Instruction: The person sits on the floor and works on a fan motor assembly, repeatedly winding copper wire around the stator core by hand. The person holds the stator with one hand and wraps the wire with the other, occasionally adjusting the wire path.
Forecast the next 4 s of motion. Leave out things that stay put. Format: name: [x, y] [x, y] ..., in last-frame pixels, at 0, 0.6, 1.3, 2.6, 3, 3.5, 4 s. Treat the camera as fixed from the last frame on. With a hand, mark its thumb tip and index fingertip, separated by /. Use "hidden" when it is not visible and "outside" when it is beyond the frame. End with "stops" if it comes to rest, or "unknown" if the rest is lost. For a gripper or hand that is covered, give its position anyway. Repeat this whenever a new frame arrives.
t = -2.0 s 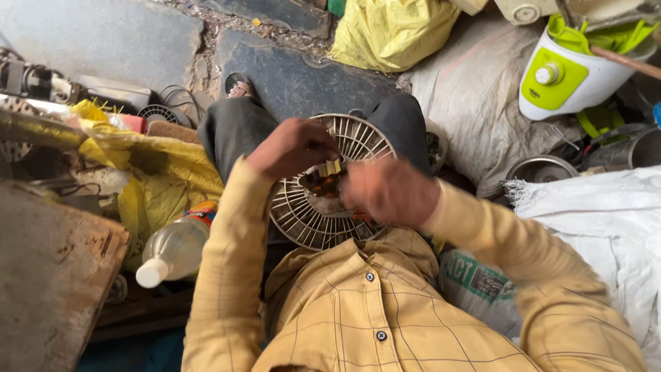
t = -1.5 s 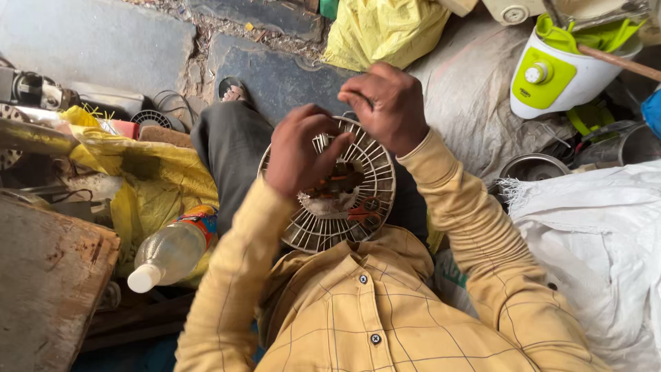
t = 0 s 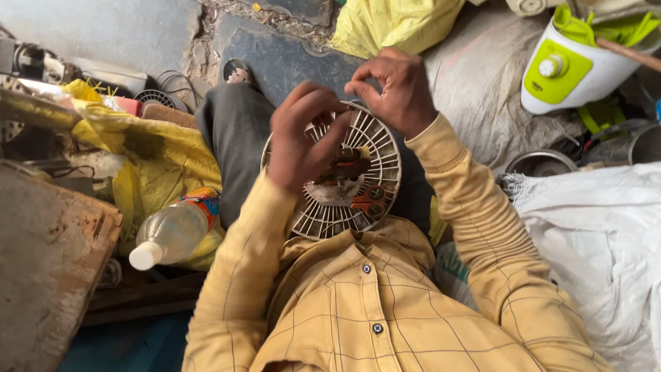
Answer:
thin copper wire: [345, 94] [344, 103] [343, 104] [371, 174] [333, 120] [355, 150] [350, 203]
left hand: [349, 128]/[339, 123] [341, 138]/[338, 128] [335, 145]/[334, 137] [344, 171]/[347, 160] [346, 124]/[336, 116] [341, 185]/[347, 175] [335, 139]/[343, 124]
right hand: [347, 88]/[358, 87] [351, 97]/[359, 95] [349, 96]/[356, 94] [378, 182]/[375, 181] [333, 116]/[350, 111] [364, 148]/[364, 146] [360, 204]/[364, 206]

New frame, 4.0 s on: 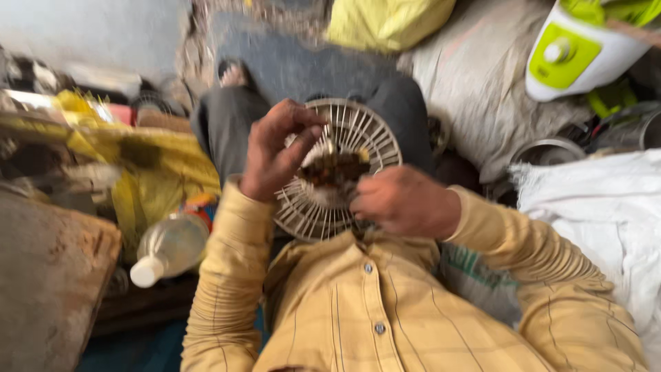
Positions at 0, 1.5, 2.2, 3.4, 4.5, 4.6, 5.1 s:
thin copper wire: [350, 206] [370, 129] [364, 130] [335, 90] [349, 132] [339, 109] [368, 136]
left hand: [332, 141]/[339, 126] [347, 183]/[343, 178] [344, 188]/[343, 182] [346, 125]/[332, 114] [335, 182]/[336, 177] [328, 147]/[325, 139] [334, 185]/[345, 176]
right hand: [360, 206]/[365, 208] [374, 132]/[378, 129] [369, 134]/[372, 130] [337, 96]/[359, 95] [354, 130]/[361, 125] [346, 103]/[357, 100] [370, 144]/[373, 139]

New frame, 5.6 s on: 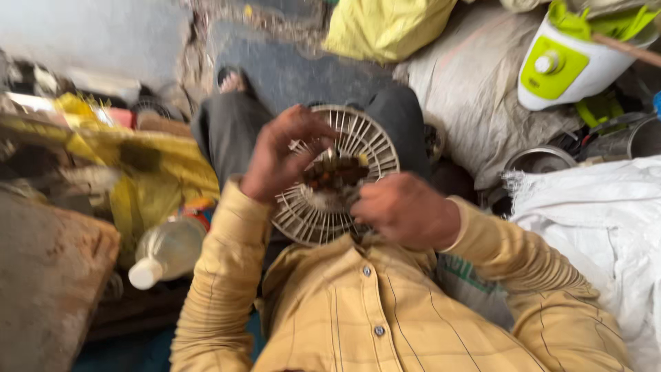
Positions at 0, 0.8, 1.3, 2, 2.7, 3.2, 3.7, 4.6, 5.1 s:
thin copper wire: [350, 208] hidden hidden hidden hidden hidden hidden [350, 154] [339, 147]
left hand: [343, 155]/[341, 144] [353, 151]/[351, 142] [361, 150]/[357, 140] [364, 147]/[357, 141] [360, 167]/[356, 163] [357, 170]/[358, 161] [361, 147]/[355, 141] [331, 164]/[326, 153] [337, 162]/[333, 157]
right hand: [362, 205]/[362, 210] [345, 118]/[357, 84] [343, 116]/[357, 84] [342, 121]/[361, 87] [351, 133]/[364, 108] [355, 134]/[368, 108] [372, 121]/[385, 93] [351, 155]/[356, 146] [362, 153]/[345, 144]

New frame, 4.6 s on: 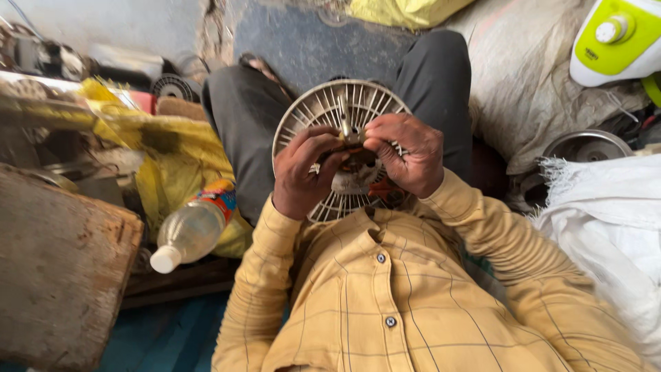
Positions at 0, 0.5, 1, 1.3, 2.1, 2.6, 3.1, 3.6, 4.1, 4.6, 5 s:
thin copper wire: [364, 142] [352, 133] [348, 80] [384, 163] [366, 105] [393, 123] [365, 188] [342, 165] [358, 68] [361, 79] [390, 134]
left hand: [343, 152]/[337, 140] [349, 150]/[345, 145] [358, 108]/[347, 99] [353, 159]/[361, 145] [350, 166]/[354, 155] [350, 171]/[352, 159] [341, 121]/[342, 112] [357, 112]/[359, 104] [362, 101]/[357, 91] [348, 135]/[345, 127] [354, 160]/[354, 146]
right hand: [365, 142]/[370, 132] [377, 141]/[359, 130] [349, 86]/[373, 73] [391, 162]/[386, 162] [371, 102]/[375, 97] [381, 142]/[386, 139] [385, 184]/[382, 190] [351, 161]/[364, 157] [364, 72]/[376, 74] [369, 72]/[379, 70] [388, 148]/[381, 151]

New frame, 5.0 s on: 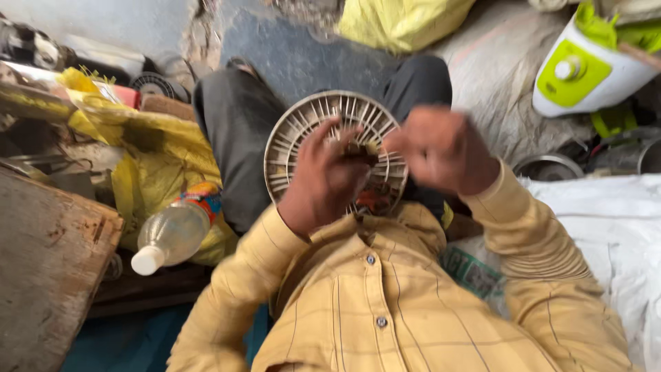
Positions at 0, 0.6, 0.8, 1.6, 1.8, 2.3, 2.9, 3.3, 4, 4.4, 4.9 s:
thin copper wire: [383, 146] [366, 193] [360, 105] [349, 104] [341, 98] [352, 94] [352, 87] [359, 197] [374, 181] [341, 101] [353, 90]
left hand: [349, 168]/[350, 154] [343, 152]/[344, 136] [341, 160]/[341, 152] [348, 141]/[345, 134] [353, 115]/[345, 106] [336, 146]/[339, 138] [342, 129]/[338, 122] [337, 127]/[337, 121] [343, 144]/[353, 130] [355, 116]/[346, 107] [340, 135]/[339, 127]
right hand: [380, 159]/[374, 161] [381, 180]/[373, 183] [367, 102]/[371, 100] [352, 104]/[357, 103] [346, 95]/[362, 98] [355, 88]/[362, 87] [351, 92]/[356, 91] [374, 195]/[372, 197] [376, 183]/[383, 185] [348, 101]/[340, 98] [358, 82]/[366, 85]

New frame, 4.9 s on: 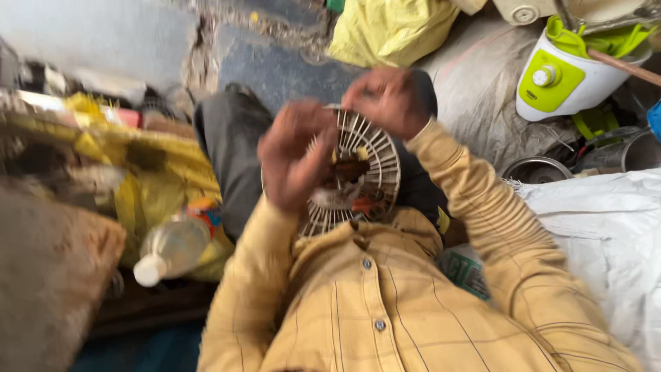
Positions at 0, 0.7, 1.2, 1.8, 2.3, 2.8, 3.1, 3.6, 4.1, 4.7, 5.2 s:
thin copper wire: [343, 105] [340, 91] [359, 153] [349, 202] [324, 134] [337, 101] [351, 196] [327, 136] [343, 100] [342, 113] [363, 136]
left hand: [332, 146]/[331, 138] [339, 124]/[333, 117] [339, 189]/[341, 177] [330, 144]/[335, 133] [345, 133]/[344, 119] [330, 139]/[324, 134] [330, 144]/[327, 138] [344, 128]/[331, 120] [340, 135]/[335, 128] [337, 151]/[337, 144] [343, 186]/[344, 181]
right hand: [348, 97]/[355, 100] [341, 93]/[351, 88] [373, 154]/[370, 149] [362, 195]/[354, 199] [340, 122]/[349, 128] [342, 100]/[351, 98] [362, 197]/[367, 194] [343, 132]/[339, 135] [348, 98]/[354, 97] [350, 109]/[355, 108] [366, 138]/[370, 135]

